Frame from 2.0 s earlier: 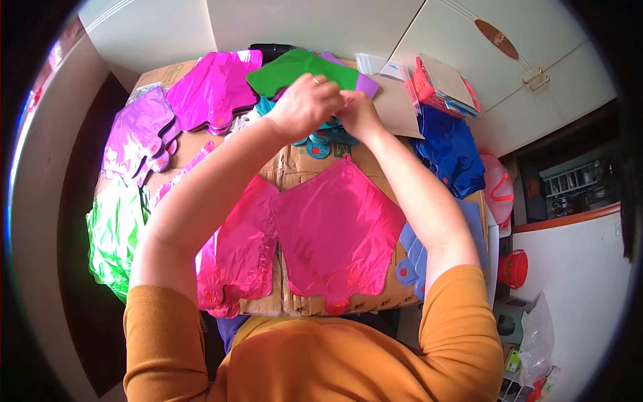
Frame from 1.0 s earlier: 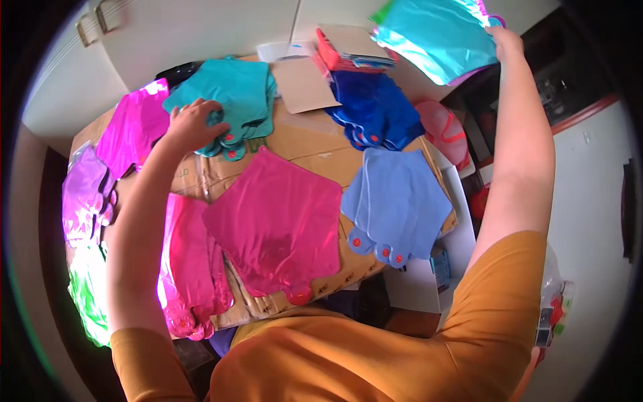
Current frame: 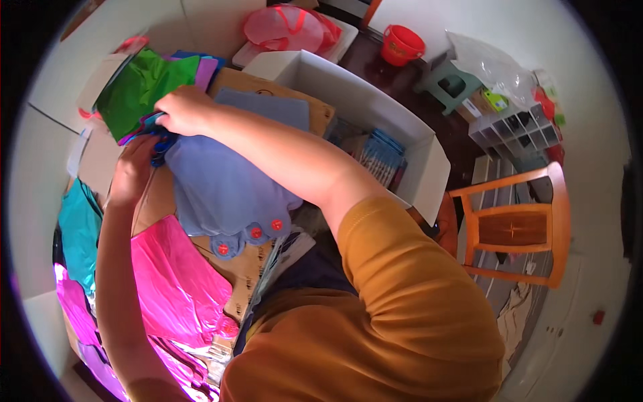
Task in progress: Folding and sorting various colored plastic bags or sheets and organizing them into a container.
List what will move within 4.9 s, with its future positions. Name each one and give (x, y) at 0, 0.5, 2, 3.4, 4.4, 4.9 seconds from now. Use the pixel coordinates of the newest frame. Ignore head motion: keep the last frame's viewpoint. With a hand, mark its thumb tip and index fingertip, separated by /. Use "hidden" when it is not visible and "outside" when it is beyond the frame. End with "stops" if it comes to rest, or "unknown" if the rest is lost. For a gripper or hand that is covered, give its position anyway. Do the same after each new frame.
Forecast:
bunch of foil balloons with green top: (149, 88) (152, 79) (151, 53) (238, 149) (256, 138) (248, 138)
dark blue foil balloon: (161, 136) (161, 137) (157, 91) hidden hidden hidden
light blue foil balloon: (229, 181) (229, 181) (229, 181) (258, 209) (245, 227) (234, 219)
left hand: (147, 150)/(155, 136) (144, 137)/(147, 133) (164, 137)/(152, 122) (255, 231)/(268, 210) (238, 226)/(253, 214) (238, 217)/(244, 207)
right hand: (161, 124)/(162, 118) (161, 120)/(157, 116) (173, 52)/(178, 51) (262, 183)/(253, 178) (259, 192)/(261, 187) (257, 198)/(260, 197)

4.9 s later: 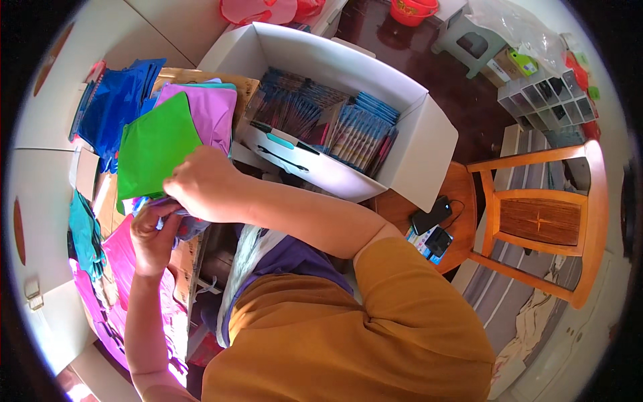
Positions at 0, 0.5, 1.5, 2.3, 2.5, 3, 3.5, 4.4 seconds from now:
bunch of foil balloons with green top: (166, 141) (166, 137) (161, 143) (153, 148) (146, 137) outside (133, 269) (137, 272)
light blue foil balloon: (176, 216) (178, 202) (216, 184) (203, 151) (201, 130) outside hidden hidden
left hand: (177, 214)/(178, 205) (178, 198)/(178, 196) (186, 189)/(187, 187) (194, 233)/(190, 216) (199, 208)/(178, 188) (186, 207)/(162, 186) (184, 343)/(174, 343) (153, 347)/(151, 340)
right hand: (183, 196)/(187, 195) (184, 196)/(190, 184) (199, 218)/(186, 171) (182, 182)/(176, 159) (179, 142)/(187, 132) unknown

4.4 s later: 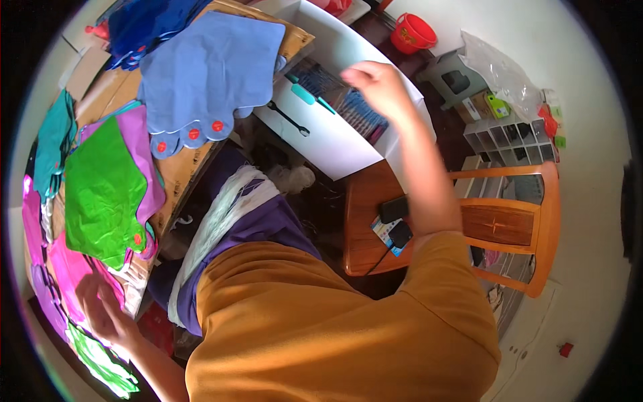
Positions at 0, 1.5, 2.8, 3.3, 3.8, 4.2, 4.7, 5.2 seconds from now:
left hand: (100, 285)/(99, 275) (355, 110)/(340, 85) (355, 123)/(335, 79) (353, 126)/(332, 79) (351, 120)/(333, 80) stops
right hand: (345, 74)/(344, 75) (359, 95)/(370, 105) (372, 125)/(379, 119) (377, 131)/(382, 124) (379, 118)/(377, 115) (381, 126)/(381, 121) (376, 121)/(377, 119) (371, 119)/(374, 117)

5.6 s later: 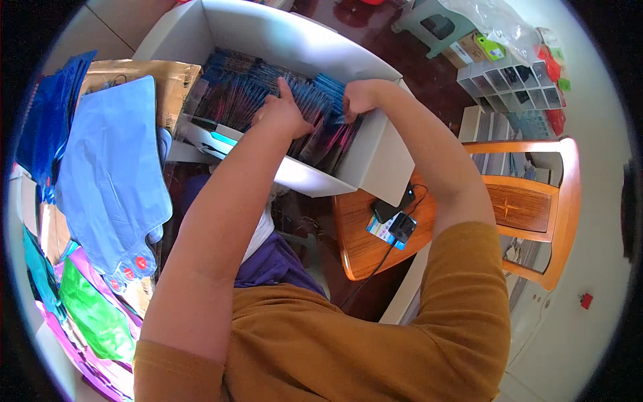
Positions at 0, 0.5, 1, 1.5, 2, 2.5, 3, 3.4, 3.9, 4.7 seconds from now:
left hand: (309, 127)/(277, 80) (309, 127)/(278, 80) (310, 127)/(277, 79) (309, 127)/(274, 78) (310, 128)/(272, 79) (310, 129)/(273, 79) (312, 130)/(274, 80) (309, 108)/(266, 81) (299, 108)/(264, 78) (279, 121)/(265, 80)
right hand: (347, 121)/(351, 114) (336, 104)/(341, 103) (332, 109)/(344, 106) (346, 116)/(344, 103) (329, 110)/(317, 85) (331, 110)/(324, 86) (333, 107)/(326, 86) (334, 108)/(326, 89) (332, 106)/(321, 84) (312, 110)/(312, 108)

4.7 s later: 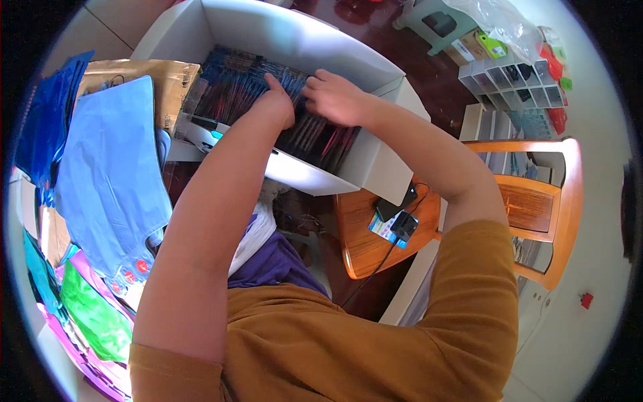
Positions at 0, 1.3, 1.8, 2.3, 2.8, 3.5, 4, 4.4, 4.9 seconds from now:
stack of packets with brown card backs: (313, 129) (327, 103) (318, 122) (322, 117) (319, 122) (327, 135) stops
left hand: (283, 119)/(269, 77) (274, 106)/(264, 89) (292, 110)/(280, 90) (299, 119)/(288, 100) (293, 118)/(284, 100) (294, 125)/(275, 94) (299, 129)/(273, 97) (303, 126)/(277, 100) (292, 107)/(278, 109)
right hand: (317, 109)/(317, 106) (332, 96)/(353, 101) (314, 116)/(345, 108) (306, 122)/(332, 117) (304, 125)/(336, 116) (321, 120)/(345, 102) (316, 100)/(309, 76) (320, 100)/(315, 82) (320, 100)/(309, 76)

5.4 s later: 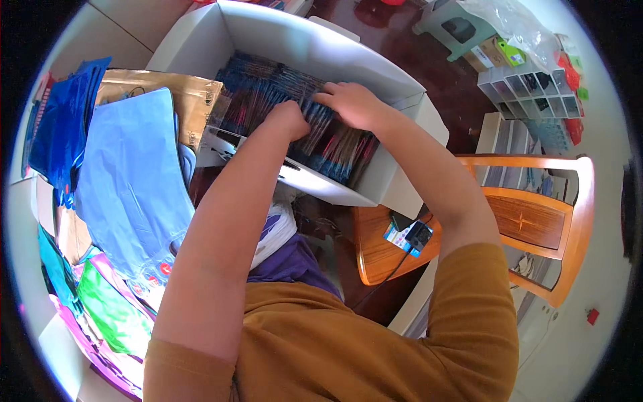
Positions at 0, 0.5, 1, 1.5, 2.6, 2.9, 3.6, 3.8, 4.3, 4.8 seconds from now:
stack of blue balloon packets: hidden (299, 108) (300, 98) (299, 87) (293, 71) (297, 70) (302, 73) (308, 72) (297, 87) (335, 103)
single packet with pink and brown back: hidden hidden hidden (302, 90) (304, 70) (309, 68) (312, 71) (320, 70) (353, 65) (427, 43)
left hand: (302, 127)/(293, 119) (295, 126)/(290, 118) (289, 120)/(285, 110) (288, 106)/(281, 97) (288, 84)/(275, 72) (289, 85)/(279, 77) (292, 86)/(281, 80) (296, 83)/(288, 80) (295, 81)/(317, 75) (294, 105)/(320, 101)
right hand: (340, 112)/(320, 98) (326, 113)/(324, 112) (326, 117)/(326, 110) (332, 89)/(328, 69) (311, 68)/(301, 50) (306, 54)/(302, 45) (324, 62)/(316, 55) (329, 57)/(321, 50) (379, 42)/(364, 33) (459, 70)/(458, 51)

